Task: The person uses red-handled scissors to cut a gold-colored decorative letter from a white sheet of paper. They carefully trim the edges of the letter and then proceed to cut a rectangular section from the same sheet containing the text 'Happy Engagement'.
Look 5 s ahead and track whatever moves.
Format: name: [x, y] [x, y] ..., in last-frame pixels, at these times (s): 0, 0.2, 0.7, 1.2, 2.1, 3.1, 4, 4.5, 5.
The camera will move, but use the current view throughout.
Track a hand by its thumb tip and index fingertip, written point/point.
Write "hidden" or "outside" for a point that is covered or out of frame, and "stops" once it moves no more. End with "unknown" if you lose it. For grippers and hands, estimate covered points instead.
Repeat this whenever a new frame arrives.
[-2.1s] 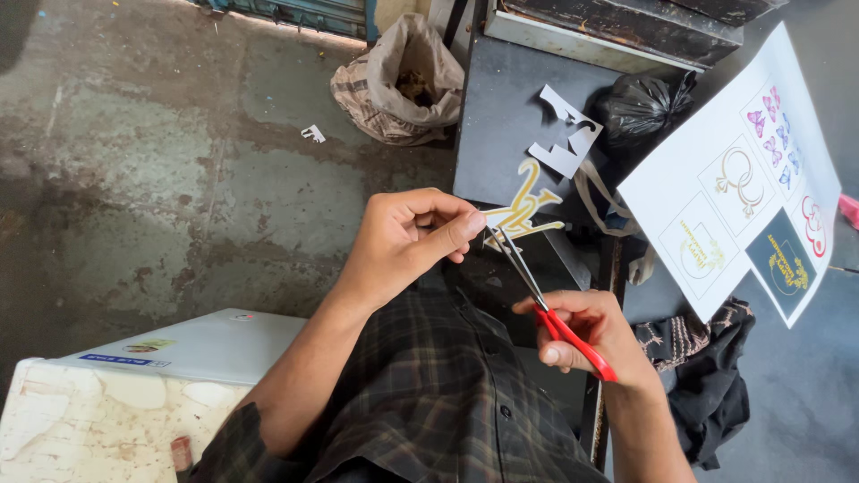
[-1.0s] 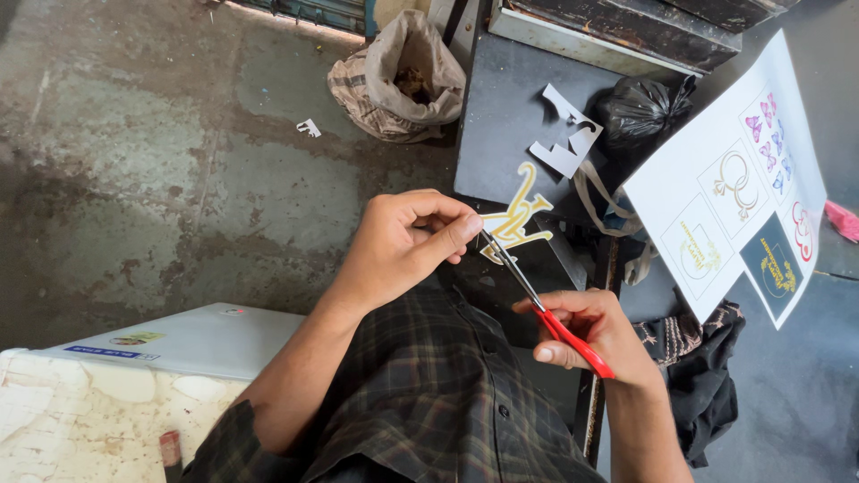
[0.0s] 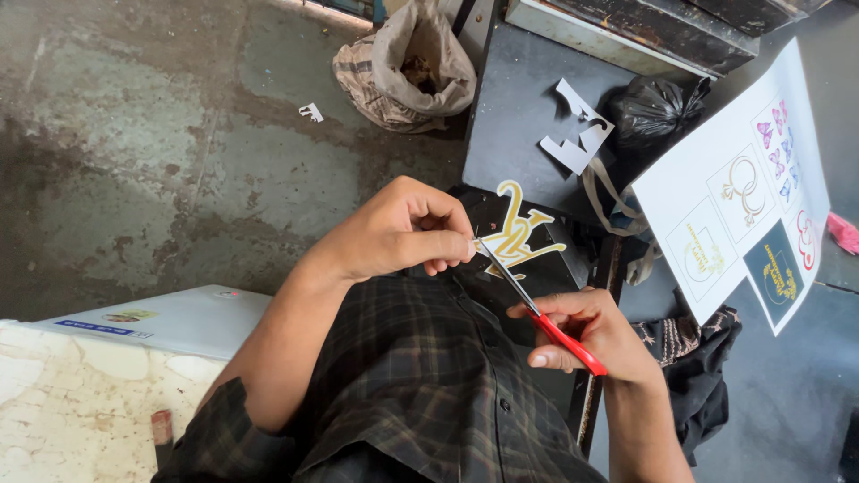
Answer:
red-handled scissors: [536, 313] [539, 316] [529, 293] [517, 269] [528, 274] [526, 272] [524, 273] [528, 276] [536, 274]
gold paper letter cutout: [517, 236] [515, 240] [524, 214] [530, 181] [544, 225] [545, 227] [545, 228] [549, 228] [566, 235]
left hand: [468, 248]/[466, 257] [467, 257]/[464, 261] [475, 217]/[482, 221] [493, 183]/[499, 183] [512, 214]/[509, 213] [504, 201]/[497, 198] [504, 203]/[498, 200] [512, 214]/[505, 213] [521, 232]/[520, 234]
right hand: [531, 362]/[518, 317] [535, 365]/[519, 319] [512, 332]/[508, 292] [492, 302]/[494, 267] [507, 320]/[504, 274] [505, 317]/[506, 273] [506, 316]/[503, 274] [523, 324]/[504, 281] [542, 329]/[506, 269]

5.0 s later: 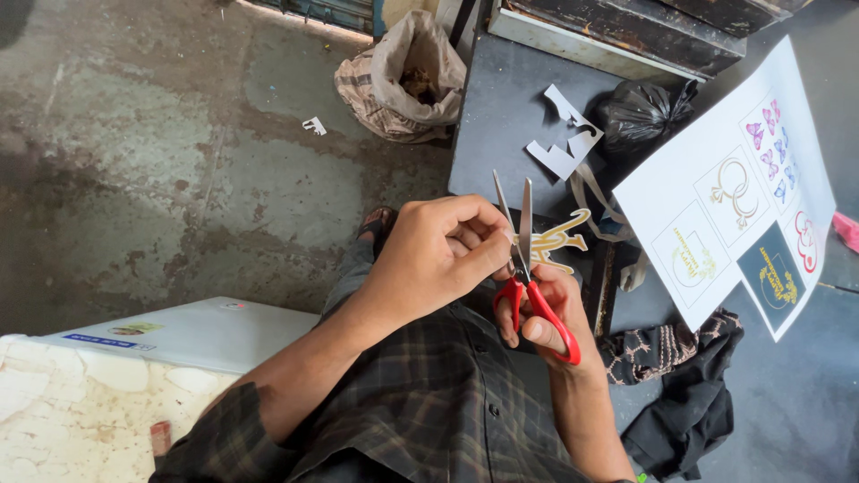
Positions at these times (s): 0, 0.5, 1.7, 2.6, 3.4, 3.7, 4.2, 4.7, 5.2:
red-handled scissors: [526, 279] [524, 295] [546, 304] [543, 288] [556, 296] [656, 226] [574, 224] [552, 236] [593, 235]
gold paper letter cutout: [550, 240] [526, 224] [494, 240] [524, 214] [476, 194] [495, 246] [481, 239] [474, 214] [496, 224]
left hand: [506, 238]/[506, 240] [484, 216]/[486, 219] [462, 207]/[456, 221] [497, 222]/[500, 187] [459, 184]/[461, 171] [493, 228]/[501, 202] [471, 246]/[479, 187] [471, 226]/[466, 197] [480, 222]/[479, 187]
right hand: [532, 334]/[498, 274] [536, 352]/[499, 292] [566, 361]/[531, 317] [529, 336]/[521, 284] [533, 342]/[539, 292] [575, 260]/[615, 215] [518, 251]/[543, 220] [485, 256]/[515, 226] [510, 255]/[556, 221]

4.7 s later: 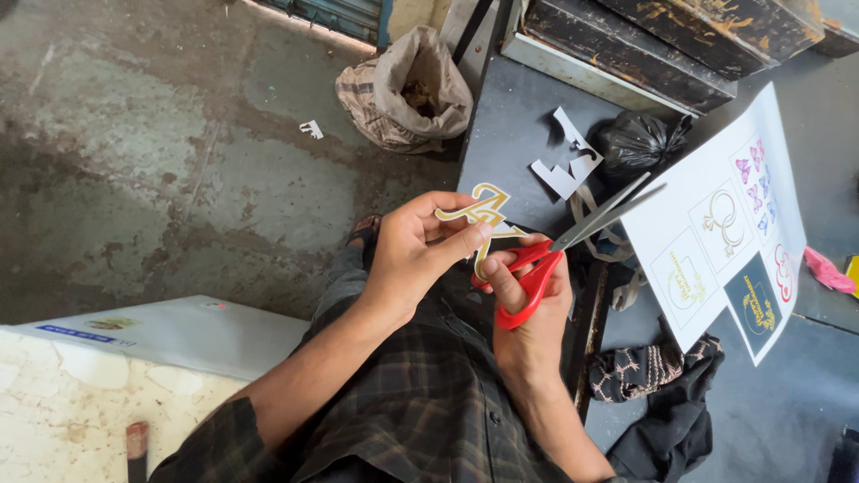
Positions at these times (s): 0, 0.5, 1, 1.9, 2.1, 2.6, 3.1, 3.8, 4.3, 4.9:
red-handled scissors: [557, 247] [597, 248] [593, 266] [548, 322] [525, 319] [523, 310] [521, 300] [522, 318] [514, 319] [510, 308]
gold paper letter cutout: [483, 221] [505, 232] [504, 233] [512, 223] [514, 228] [516, 229] [516, 227] [508, 251] [513, 264] [502, 230]
left hand: [480, 232]/[476, 204] [491, 228]/[489, 195] [494, 244]/[485, 215] [498, 233]/[496, 205] [507, 235]/[512, 208] [505, 238]/[495, 212] [505, 263]/[495, 205] [492, 289]/[502, 220] [485, 283]/[473, 177] [492, 263]/[474, 219]
right hand: [492, 262]/[521, 236] [516, 263]/[561, 233] [507, 269]/[559, 246] [527, 357]/[528, 313] [509, 355]/[510, 312] [510, 345]/[503, 304] [503, 332]/[496, 295] [514, 361]/[500, 318] [521, 365]/[493, 325] [512, 350]/[485, 310]

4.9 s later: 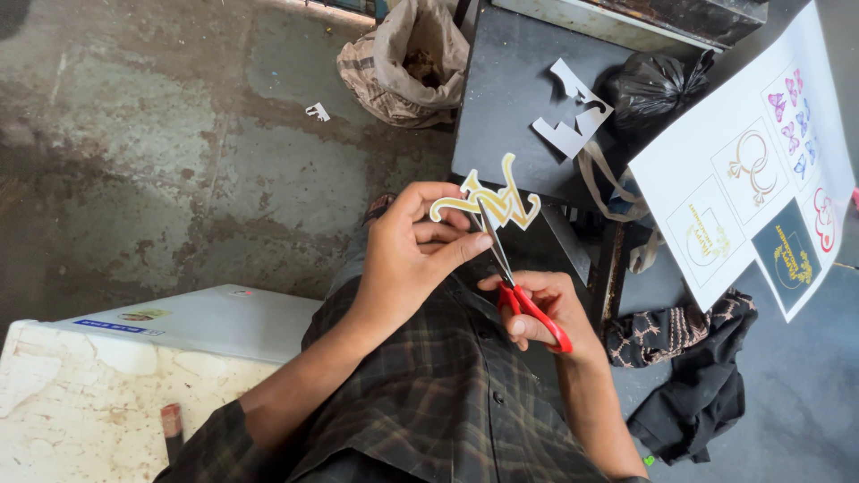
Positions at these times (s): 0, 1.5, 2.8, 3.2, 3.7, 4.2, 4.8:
red-handled scissors: [510, 283] [503, 284] [504, 275] [504, 270] [504, 264] stops
gold paper letter cutout: [493, 203] [506, 224] [491, 205] [496, 199] [501, 195] [500, 190] [497, 189]
left hand: [484, 239]/[463, 193] [469, 243]/[440, 197] [481, 244]/[453, 202] [485, 237]/[459, 193] [482, 201]/[472, 190] stops
right hand: [512, 327]/[486, 286] [510, 332]/[476, 289] [504, 325]/[477, 276] [502, 317]/[478, 272] [505, 310]/[478, 263] [499, 305]/[478, 260] [495, 304]/[476, 261]

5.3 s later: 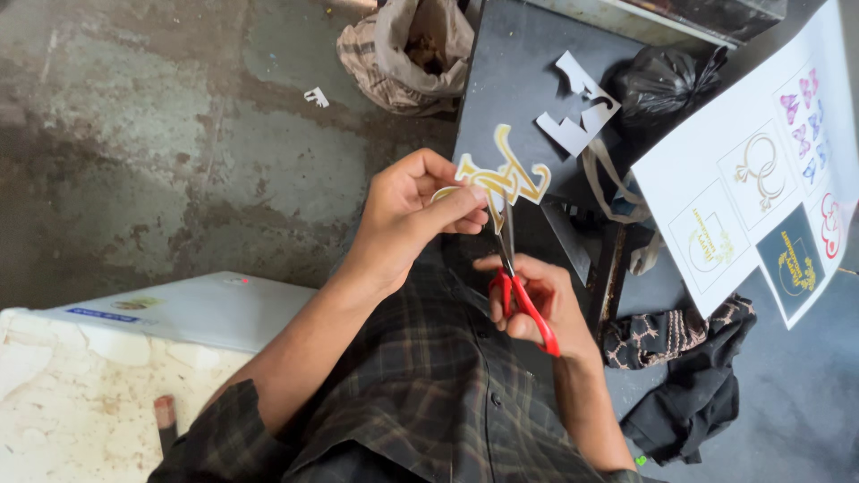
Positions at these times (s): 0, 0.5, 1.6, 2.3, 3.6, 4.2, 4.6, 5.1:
red-handled scissors: [510, 272] [602, 192] [595, 196] [630, 188] [610, 205] [607, 203] [606, 206] [654, 222]
gold paper letter cutout: [499, 181] [511, 192] [512, 206] [535, 240] [535, 199] [520, 183] [518, 184] [571, 208]
left hand: [469, 194]/[462, 187] [492, 216]/[484, 190] [491, 216]/[501, 216] [513, 257]/[511, 258] [529, 171]/[528, 177] [509, 159]/[515, 173] [522, 163]/[525, 155] [581, 192]/[581, 185]
right hand: [513, 329]/[482, 267] [540, 220]/[549, 188] [541, 224]/[554, 199] [572, 219]/[585, 192] [557, 239]/[569, 208] [557, 219]/[564, 194] [548, 217]/[569, 193] [580, 229]/[611, 208]

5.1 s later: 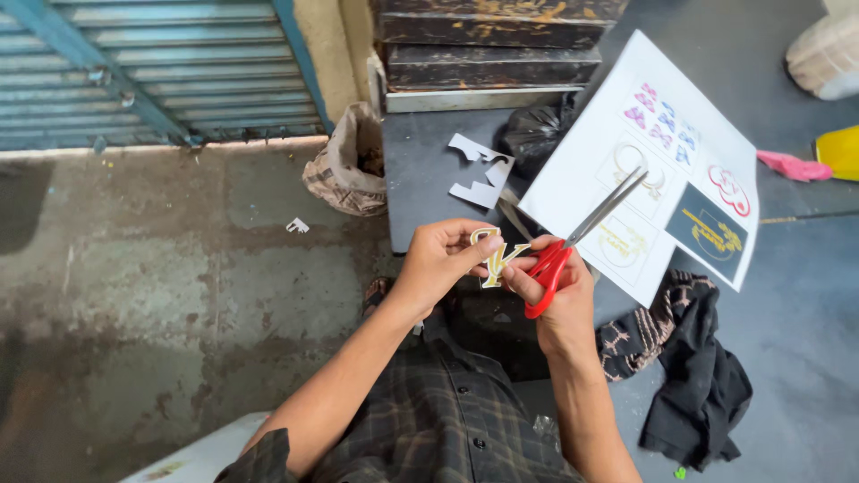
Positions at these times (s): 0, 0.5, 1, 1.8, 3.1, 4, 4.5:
red-handled scissors: [568, 244] [623, 242] [662, 226] [562, 338] stops
gold paper letter cutout: [497, 256] [537, 262] [558, 266] [563, 251] [546, 254] stops
left hand: [494, 241]/[498, 234] [517, 247]/[526, 243] [533, 242]/[536, 244] [514, 237]/[522, 239] [497, 243]/[507, 242] stops
right hand: [509, 271]/[531, 244] [561, 274]/[579, 241] [601, 265]/[619, 222] [553, 378]/[544, 340] [544, 374]/[538, 338] stops

